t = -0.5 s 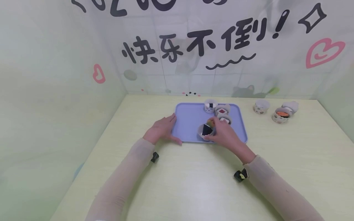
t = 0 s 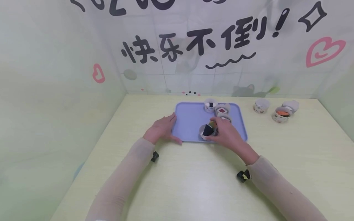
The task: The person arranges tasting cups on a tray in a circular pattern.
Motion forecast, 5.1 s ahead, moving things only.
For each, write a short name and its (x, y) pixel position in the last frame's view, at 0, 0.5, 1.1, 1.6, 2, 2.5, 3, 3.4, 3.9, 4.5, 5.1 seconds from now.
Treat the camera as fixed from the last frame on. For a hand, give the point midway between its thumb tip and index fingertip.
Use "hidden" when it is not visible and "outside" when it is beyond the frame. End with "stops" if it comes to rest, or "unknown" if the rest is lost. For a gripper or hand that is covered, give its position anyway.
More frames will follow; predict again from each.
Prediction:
right hand: (204, 128) (207, 127) (213, 126) (219, 126) (226, 126) (236, 125) (244, 124) (249, 122) (257, 117) (270, 112) (280, 112)

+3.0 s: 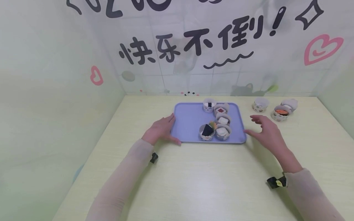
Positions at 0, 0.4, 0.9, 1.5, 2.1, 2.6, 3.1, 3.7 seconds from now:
right hand: (243, 123) (248, 121) (256, 116) (269, 111) (279, 111) (285, 110) (281, 111) (277, 111)

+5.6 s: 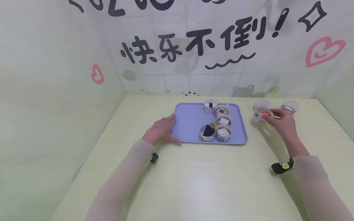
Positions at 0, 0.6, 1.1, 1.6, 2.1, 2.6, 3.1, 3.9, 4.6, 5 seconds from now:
tasting cup with orange salmon sushi: (262, 115) (254, 115) (247, 113) (239, 113) (228, 113) (217, 112) (206, 113) (198, 122) (197, 125) (196, 126)
right hand: (260, 113) (252, 113) (244, 111) (236, 110) (225, 109) (214, 110) (202, 111) (193, 119) stops

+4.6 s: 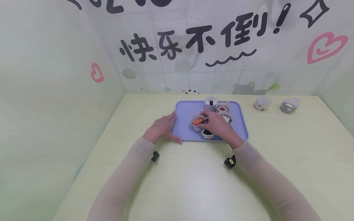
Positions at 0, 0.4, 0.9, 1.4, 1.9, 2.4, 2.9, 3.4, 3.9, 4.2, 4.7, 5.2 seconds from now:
right hand: (193, 120) (195, 119) (201, 115) (209, 114) (222, 112) (233, 109) (242, 105) (250, 103) (256, 100) (259, 97) (260, 97) (259, 100)

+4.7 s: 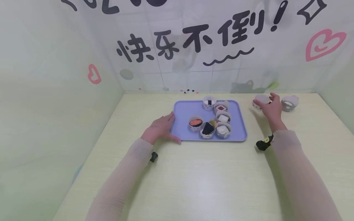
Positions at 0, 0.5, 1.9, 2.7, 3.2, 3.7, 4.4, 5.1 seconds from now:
white patterned tasting cup: (261, 101) (260, 102) (256, 102) (252, 101) (247, 100) (242, 100) (229, 99) (216, 100)
right hand: (259, 96) (257, 99) (253, 100) (248, 98) (243, 98) (238, 98) (225, 97) (212, 98)

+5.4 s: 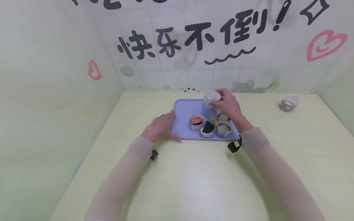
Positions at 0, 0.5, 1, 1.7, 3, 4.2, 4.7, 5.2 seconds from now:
white patterned tasting cup: (212, 98) (202, 100) (194, 103) (192, 110) stops
right hand: (208, 97) (197, 99) (189, 103) (187, 108) (196, 105) (211, 104) (220, 105) (232, 104)

